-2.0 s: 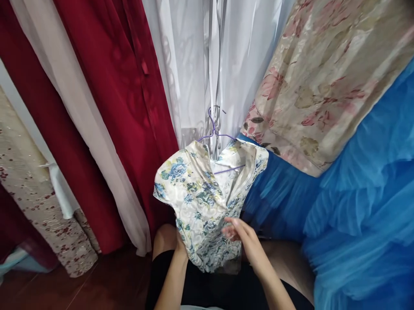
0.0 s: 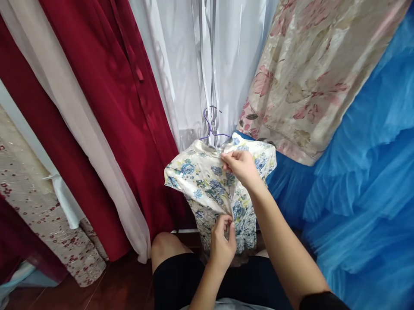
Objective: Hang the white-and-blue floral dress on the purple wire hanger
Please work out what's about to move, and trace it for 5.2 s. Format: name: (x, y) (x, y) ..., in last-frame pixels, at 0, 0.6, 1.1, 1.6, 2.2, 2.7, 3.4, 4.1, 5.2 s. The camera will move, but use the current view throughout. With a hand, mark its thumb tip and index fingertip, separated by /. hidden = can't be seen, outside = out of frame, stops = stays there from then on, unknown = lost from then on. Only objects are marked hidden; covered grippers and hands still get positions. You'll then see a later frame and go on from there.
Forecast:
white-and-blue floral dress: (221, 191) (219, 195) (211, 179) (228, 196) (239, 238) (262, 240) (216, 200) (214, 193) (160, 246)
purple wire hanger: (215, 140) (215, 140) (215, 140) (215, 140) (215, 140) (215, 140) (215, 140) (213, 140) (176, 175)
left hand: (233, 223)/(235, 220) (211, 161)/(215, 151) (156, 141)/(159, 143) (182, 185)/(184, 187) (237, 197)/(242, 200) (237, 247)/(226, 243) (182, 169)/(177, 176) (179, 145)/(176, 142) (191, 122)/(210, 142)
right hand: (220, 155)/(223, 166) (222, 150)/(226, 159) (222, 169)/(231, 177) (248, 188)/(248, 197) (237, 229)/(222, 215) (291, 220)/(290, 218) (233, 145)/(231, 142) (251, 152)/(249, 155) (217, 186)/(213, 150)

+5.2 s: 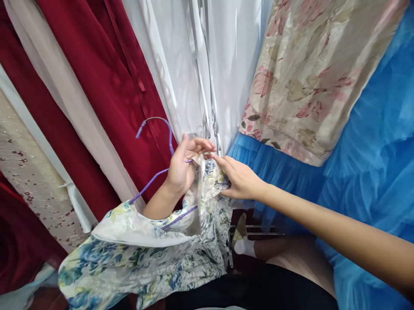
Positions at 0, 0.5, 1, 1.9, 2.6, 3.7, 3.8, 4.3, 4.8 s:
white-and-blue floral dress: (158, 254) (221, 191) (217, 204) (220, 198) (227, 198) (229, 198) (230, 197) (229, 197) (229, 191)
purple wire hanger: (169, 185) (237, 136) (216, 150) (220, 147) stops
left hand: (186, 131)/(206, 149) (174, 165)/(192, 168) unknown
right hand: (218, 192)/(212, 156) (261, 163)/(272, 153) (253, 173)/(255, 147) (229, 213)/(233, 221) (233, 216)/(239, 226) (236, 217)/(237, 228) (235, 219)/(236, 229) (237, 216)/(236, 224) (235, 203)/(232, 209)

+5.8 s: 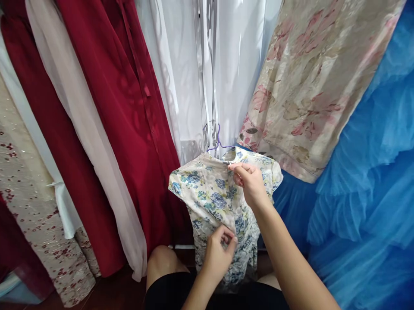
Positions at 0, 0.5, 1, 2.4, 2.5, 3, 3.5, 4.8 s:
white-and-blue floral dress: (224, 205) (224, 213) (227, 210) (242, 248) (227, 235) (207, 213) (215, 205) (217, 199)
left hand: (233, 237)/(233, 239) (211, 153)/(213, 157) (179, 194)/(179, 196) unknown
right hand: (232, 169)/(229, 170) (223, 173)/(227, 178) (233, 195)/(230, 199) (280, 239)/(284, 240) (260, 211)/(260, 210) (237, 179)/(230, 177) (252, 176)/(246, 163) (268, 167)/(255, 173)

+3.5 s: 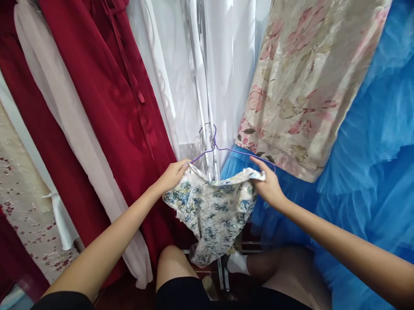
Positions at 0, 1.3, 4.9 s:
purple wire hanger: (217, 159) (212, 154) (208, 158)
right hand: (250, 177)/(244, 164) (267, 167)/(253, 174) (231, 226)/(233, 239)

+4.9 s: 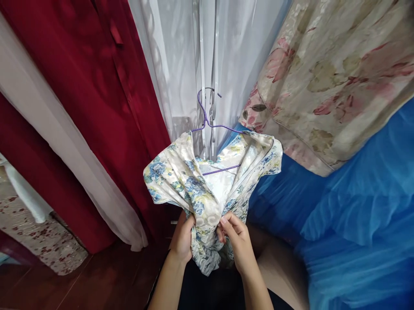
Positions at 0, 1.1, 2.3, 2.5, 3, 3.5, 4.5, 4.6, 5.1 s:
white-and-blue floral dress: (210, 194) (208, 194) (204, 188) (204, 187) (202, 189) (202, 197) (225, 207) (226, 212) (224, 263)
left hand: (199, 212)/(202, 207) (182, 201)/(179, 198) (212, 224)/(211, 223) (207, 213)/(207, 213) (185, 134)/(189, 141) (193, 143)/(194, 148) (186, 192)/(188, 194) (193, 195)/(196, 196) (231, 215)/(225, 191)
right hand: (222, 216)/(223, 229) (224, 214)/(224, 226) (208, 143)/(205, 156) (209, 149)/(205, 157) (205, 162)/(205, 173) (197, 145)/(199, 159) (246, 205)/(246, 214) (249, 209)/(249, 218) (237, 217)/(209, 221)

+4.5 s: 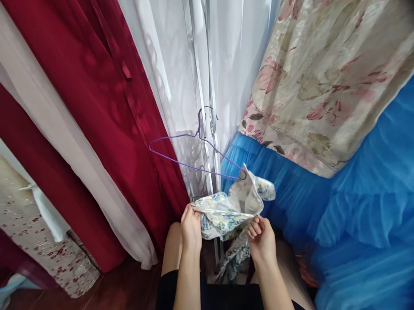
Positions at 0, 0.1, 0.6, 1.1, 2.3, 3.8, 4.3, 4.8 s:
white-and-blue floral dress: (233, 215) (235, 220) (237, 273) (267, 256) (209, 195) (209, 204) (219, 210) (215, 205)
purple wire hanger: (197, 151) (197, 151) (197, 151) (197, 151) (202, 147) (229, 145) (215, 151) (217, 151)
left hand: (194, 203)/(196, 204) (201, 205)/(204, 206) (239, 223)/(232, 199) (219, 269)/(212, 266) (165, 153)/(166, 148) (160, 178)/(180, 175) (201, 217)/(195, 207) (213, 228)/(208, 214)
right hand: (254, 212)/(255, 222) (258, 216)/(259, 226) (245, 224)/(219, 230) (286, 215)/(283, 203) (237, 154)/(229, 152) (260, 176)/(263, 159) (275, 182)/(275, 160) (222, 222)/(226, 238)

